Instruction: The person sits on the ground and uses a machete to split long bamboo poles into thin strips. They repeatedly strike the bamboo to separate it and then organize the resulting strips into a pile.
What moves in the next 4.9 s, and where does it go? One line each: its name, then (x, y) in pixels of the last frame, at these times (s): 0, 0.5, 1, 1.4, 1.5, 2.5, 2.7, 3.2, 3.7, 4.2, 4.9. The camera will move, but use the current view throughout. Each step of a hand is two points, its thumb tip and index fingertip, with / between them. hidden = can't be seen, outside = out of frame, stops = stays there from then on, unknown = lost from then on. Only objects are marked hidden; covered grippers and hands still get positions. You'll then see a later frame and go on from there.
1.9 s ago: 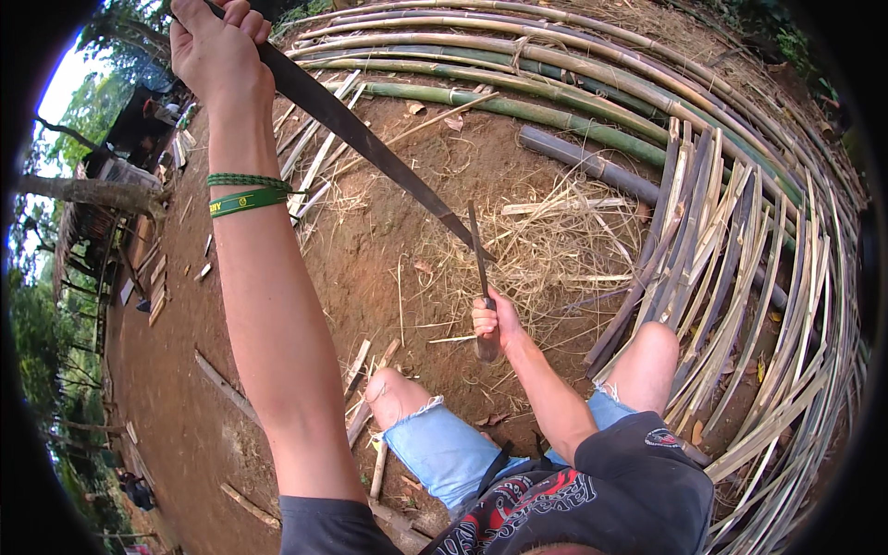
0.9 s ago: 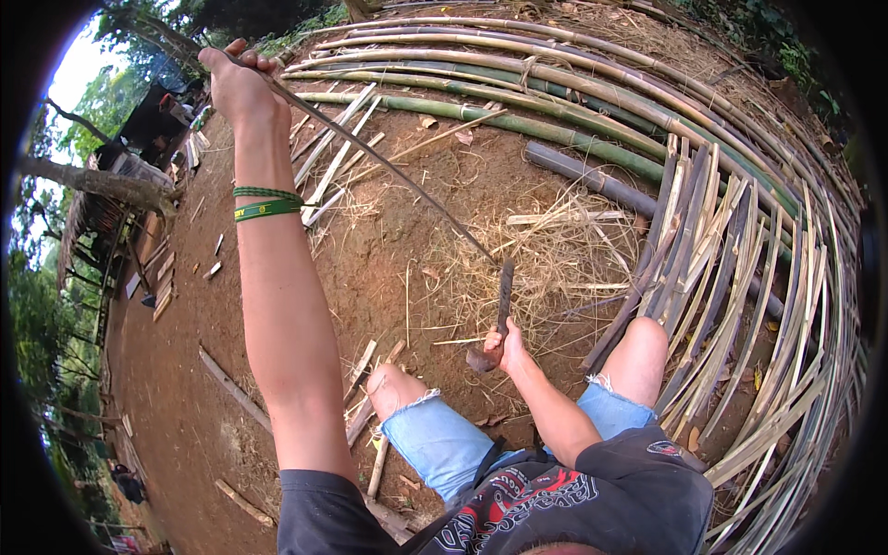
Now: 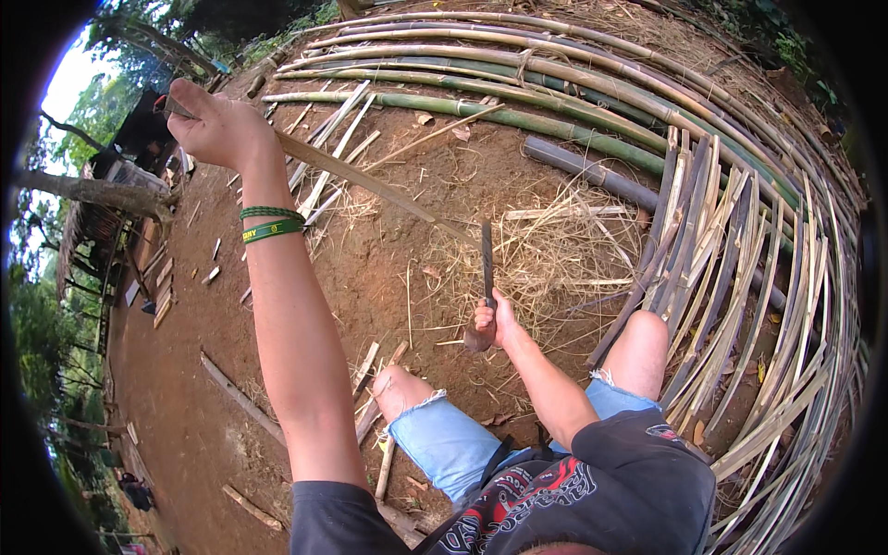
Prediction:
machete: (487, 282) (422, 265) (544, 327) (543, 331) (537, 335) (547, 344) (539, 347) (538, 347) (533, 347) (538, 348) (547, 342)
dark-backed bamboo strip: (354, 176) (329, 196) (308, 326) (243, 247) (252, 243) hidden hidden hidden hidden hidden hidden
left hand: (176, 84)/(210, 106) (153, 145)/(187, 152) (173, 392)/(180, 378) (178, 340)/(202, 345) (203, 322)/(225, 330) (549, 345)/(554, 354) (540, 347)/(535, 360) (525, 357)/(525, 370) (522, 359)/(520, 372) (527, 357)/(525, 370) (546, 335)/(545, 351)
right hand: (493, 285)/(482, 304) (444, 269)/(431, 307) (549, 336)/(558, 352) (542, 340)/(548, 356) (538, 344)/(544, 357) (607, 372)/(614, 368) (692, 398)/(699, 400) (694, 419)/(704, 422) (704, 412)/(719, 415) (688, 397)/(696, 392) (618, 523)/(622, 524)

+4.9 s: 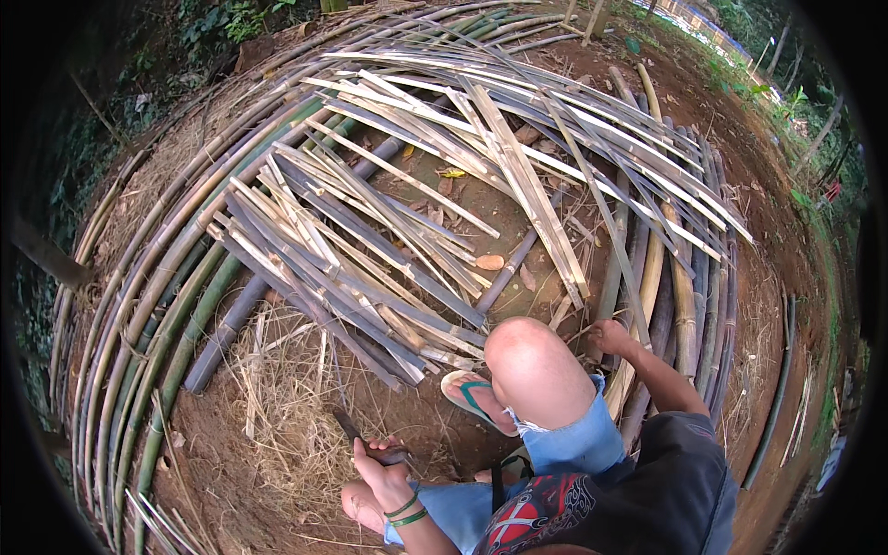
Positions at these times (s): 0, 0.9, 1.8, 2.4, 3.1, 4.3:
machete: (359, 441) (355, 433) (356, 436) (355, 434) (357, 431) (353, 423)
long split bamboo strips: (451, 142) (451, 142) (427, 135) (423, 156) (444, 153) (456, 187)
left hand: (353, 440)/(367, 445) (348, 445)/(364, 445) (349, 450)/(366, 446) (348, 445)/(363, 445) (355, 439)/(369, 440) (345, 426)/(358, 428)
right hand: (588, 338)/(590, 330) (503, 240)/(504, 221) (482, 208)/(486, 197) (461, 265)/(467, 257) (502, 260)/(499, 240) (499, 265)/(500, 260)

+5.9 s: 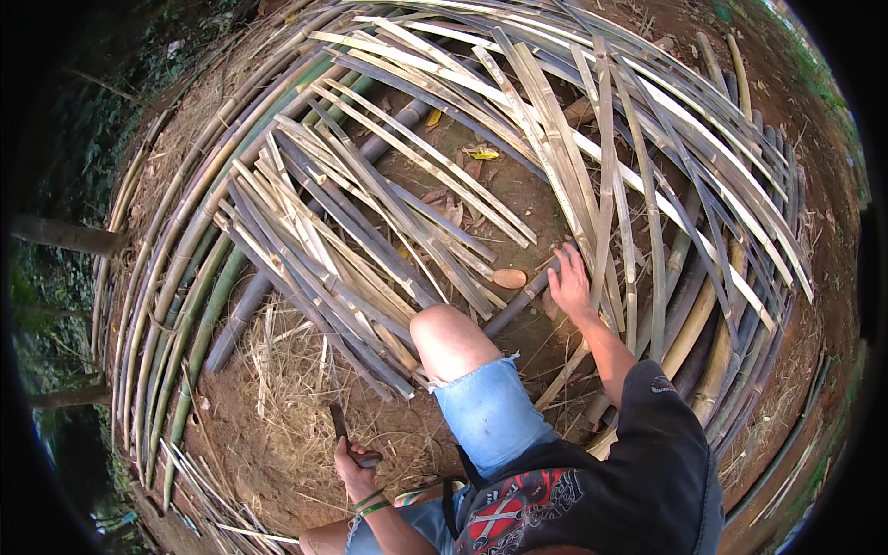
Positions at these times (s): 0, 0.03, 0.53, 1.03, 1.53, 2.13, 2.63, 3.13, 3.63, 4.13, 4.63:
pale narrow bamboo strip: (436, 153) (436, 153) (413, 144) (408, 171) (414, 162) (437, 154) (595, 178) (583, 144) stops
left hand: (339, 437)/(348, 444) (340, 437)/(349, 443) (345, 454)/(355, 457) (341, 452)/(351, 455) (340, 447)/(350, 451) (338, 448)/(347, 453) (337, 443)/(348, 449) (338, 437)/(346, 444) (346, 454)/(358, 457) (348, 459)/(360, 461) (349, 461)/(360, 464)
right hand: (555, 271)/(563, 247) (543, 269)/(550, 246) (499, 237)/(505, 210) (480, 249)/(469, 249) (483, 248)/(492, 238) (509, 270)/(515, 272) (610, 302)/(617, 303) (542, 282)/(546, 260) (532, 189)/(559, 172) (521, 168)/(556, 155) (522, 173)/(548, 165)

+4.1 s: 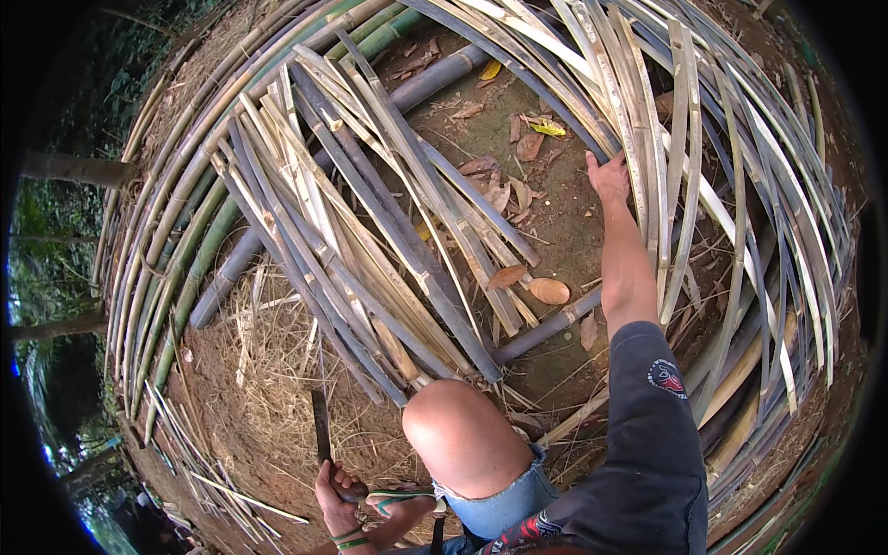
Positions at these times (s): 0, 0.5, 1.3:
gray bamboo strips: (524, 69) (525, 81) (476, 95)
right hand: (589, 154)/(632, 150) (588, 161)/(622, 159) (525, 220)/(540, 211)

